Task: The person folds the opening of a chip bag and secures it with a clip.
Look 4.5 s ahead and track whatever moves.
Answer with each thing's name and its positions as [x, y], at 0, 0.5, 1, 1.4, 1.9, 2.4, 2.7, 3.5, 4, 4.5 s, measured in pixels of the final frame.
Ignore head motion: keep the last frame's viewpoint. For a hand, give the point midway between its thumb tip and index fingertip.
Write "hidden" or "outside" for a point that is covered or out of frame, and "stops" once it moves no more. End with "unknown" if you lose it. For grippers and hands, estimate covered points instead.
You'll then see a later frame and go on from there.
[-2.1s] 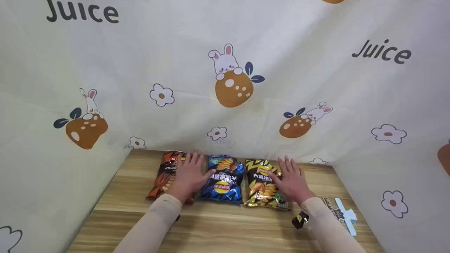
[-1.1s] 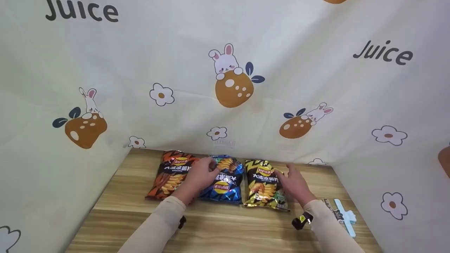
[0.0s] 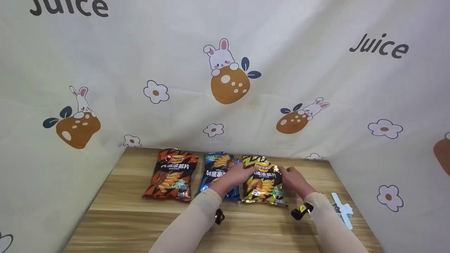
yellow and black chip bag: [263, 181] [264, 181] [268, 179] [268, 179] [270, 177] [271, 173] [270, 171] [257, 174] [247, 179] [239, 181]
left hand: [248, 168] [250, 172] [250, 176] [258, 177] [261, 175] [262, 170] [261, 169] [248, 170] [237, 176] [229, 178]
right hand: [280, 171] [275, 175] [272, 176] [270, 173] [272, 170] [276, 165] [275, 163] [264, 166] [253, 172] [245, 171]

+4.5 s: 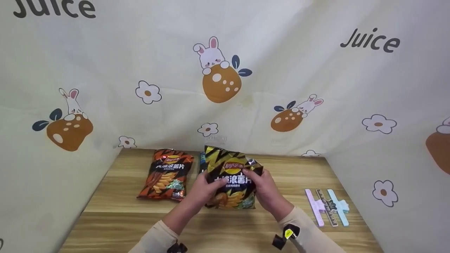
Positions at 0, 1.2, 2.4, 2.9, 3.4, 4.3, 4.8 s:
yellow and black chip bag: [232, 180] [228, 191] stops
left hand: [223, 177] [223, 186] [224, 188] [224, 188] [222, 186] [219, 171] [229, 172]
right hand: [238, 170] [233, 185] [246, 186] [250, 187] stops

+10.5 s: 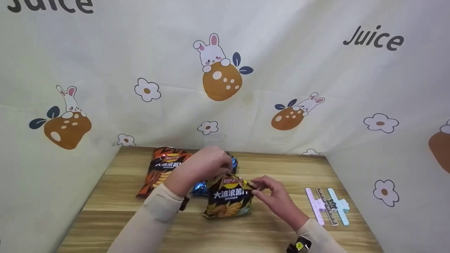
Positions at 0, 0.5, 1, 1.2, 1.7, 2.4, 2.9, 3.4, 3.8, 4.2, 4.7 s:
lilac bag clip: [316, 205] [316, 205] [316, 205] [316, 205] [315, 206] [312, 206] [293, 193] [269, 180] [250, 180] [248, 180] [246, 179]
right hand: [249, 189] [276, 186] unknown

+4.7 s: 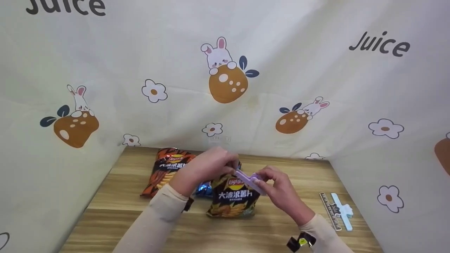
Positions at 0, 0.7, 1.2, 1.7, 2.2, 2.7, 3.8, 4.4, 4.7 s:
left hand: [234, 174] [230, 171] [228, 169] [220, 167] [221, 167] [222, 167] [224, 190] [228, 209] [227, 211]

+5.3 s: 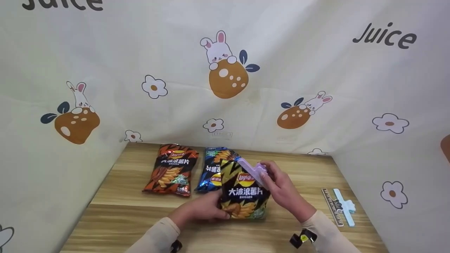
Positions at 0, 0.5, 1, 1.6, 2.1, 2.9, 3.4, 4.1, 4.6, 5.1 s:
yellow and black chip bag: [244, 190] [249, 185] [256, 177] [263, 169] [270, 167] [282, 166] [285, 165] [284, 175] stops
lilac bag clip: [255, 171] [261, 164] [268, 155] [272, 146] [276, 145] [284, 147] [285, 147] [282, 158] [281, 161] [281, 162]
left hand: [229, 207] [233, 200] [235, 193] [243, 185] [251, 183] [271, 181] [274, 180] [270, 189] stops
right hand: [256, 171] [262, 163] [269, 153] [273, 143] [276, 144] [285, 150] [288, 150] [286, 163] [285, 167] [286, 168]

